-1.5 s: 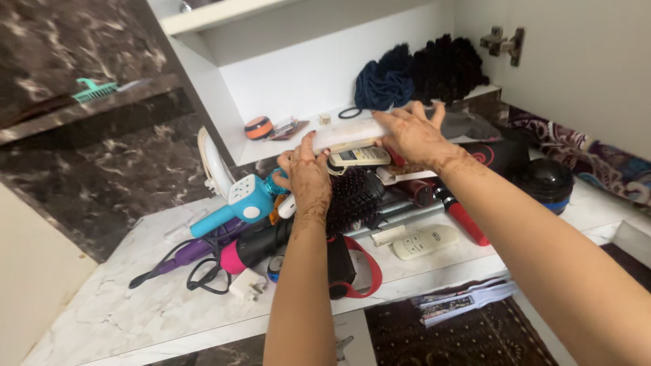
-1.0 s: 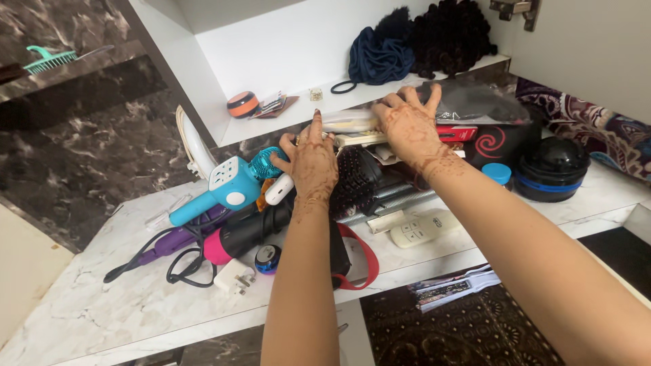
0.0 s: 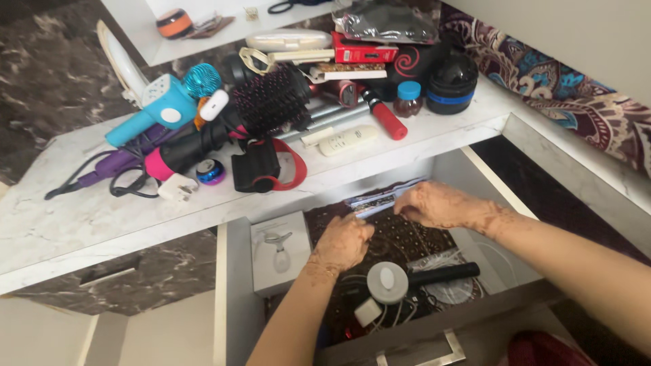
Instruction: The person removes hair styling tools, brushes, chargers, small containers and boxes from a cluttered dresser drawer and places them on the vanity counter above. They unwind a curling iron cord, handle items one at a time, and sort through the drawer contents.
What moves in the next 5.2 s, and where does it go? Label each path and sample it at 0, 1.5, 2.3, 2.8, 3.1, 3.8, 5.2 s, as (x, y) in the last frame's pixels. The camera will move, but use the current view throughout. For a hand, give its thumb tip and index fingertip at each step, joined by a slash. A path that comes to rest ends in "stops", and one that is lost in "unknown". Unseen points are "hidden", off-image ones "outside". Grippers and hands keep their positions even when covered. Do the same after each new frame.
bunch of folded floral hand fans: (384, 200) (398, 228) (385, 198) (354, 42) outside (360, 3) hidden
left hand: (364, 244)/(366, 238) (365, 239)/(366, 230) (356, 222)/(355, 191) (312, 70)/(288, 9) (318, 42)/outside (331, 61)/(315, 28) (364, 272)/(371, 269)
right hand: (405, 214)/(397, 211) (435, 221)/(426, 213) (432, 205)/(411, 186) (407, 50)/(413, 26) (396, 9)/outside (395, 7)/(380, 7) (391, 255)/(386, 259)

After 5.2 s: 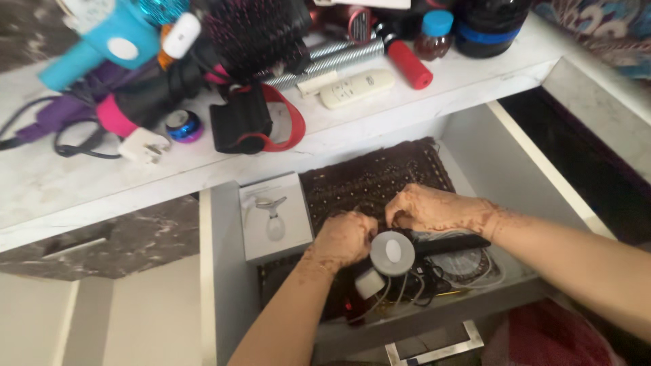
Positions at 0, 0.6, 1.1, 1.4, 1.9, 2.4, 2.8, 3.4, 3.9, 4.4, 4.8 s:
round white scalp massager with knob: (392, 253) (391, 256) (391, 237) (370, 195) (113, 159) (51, 179) (54, 166) (10, 159) stops
long black flashlight: (425, 248) (425, 248) (425, 248) (425, 248) (425, 248) (425, 248) (425, 248) (425, 248) (425, 248) (425, 248) (412, 250)
left hand: (365, 238)/(372, 235) (381, 290)/(387, 238) (387, 272)/(391, 219) (378, 228)/(363, 167) (173, 174)/(104, 125) (101, 183)/(36, 165) (104, 171)/(44, 158) (95, 188)/(20, 168) (286, 208)/(287, 201) (362, 251)/(363, 237) (373, 264)/(375, 251)
right hand: (397, 223)/(391, 227) (392, 246)/(398, 255) (393, 226)/(394, 231) (379, 171)/(376, 175) (174, 180)/(148, 132) (101, 179)/(80, 162) (96, 171)/(73, 156) (127, 201)/(97, 193) (316, 212)/(301, 210) (397, 225)/(388, 230) (407, 247)/(400, 246)

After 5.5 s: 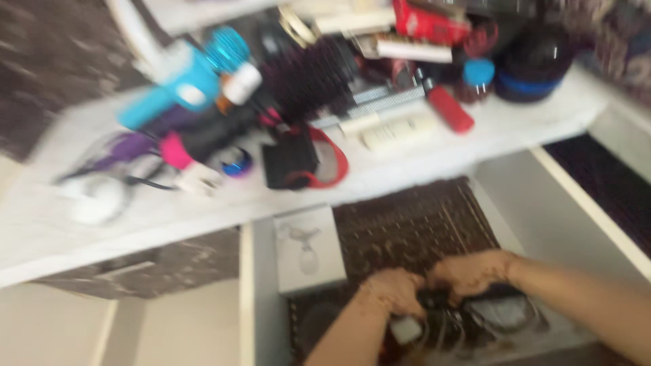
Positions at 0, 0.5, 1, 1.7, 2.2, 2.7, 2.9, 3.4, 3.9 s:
long black flashlight: (453, 296) (412, 245) (244, 201) (74, 227) (87, 196) (77, 200) (74, 204) (98, 206) (97, 214)
left hand: (417, 320)/(421, 293) (382, 268)/(387, 243) (201, 209)/(203, 188) (120, 228)/(93, 204) (110, 198)/(102, 183) (119, 205)/(98, 185) (119, 203)/(97, 183) (141, 206)/(123, 179) (135, 204)/(130, 201)
right hand: (459, 305)/(437, 296) (450, 252)/(436, 241) (319, 201)/(313, 172) (156, 217)/(161, 201) (166, 189)/(158, 173) (180, 195)/(159, 186) (190, 202)/(170, 195) (260, 197)/(257, 194) (185, 227)/(178, 220)

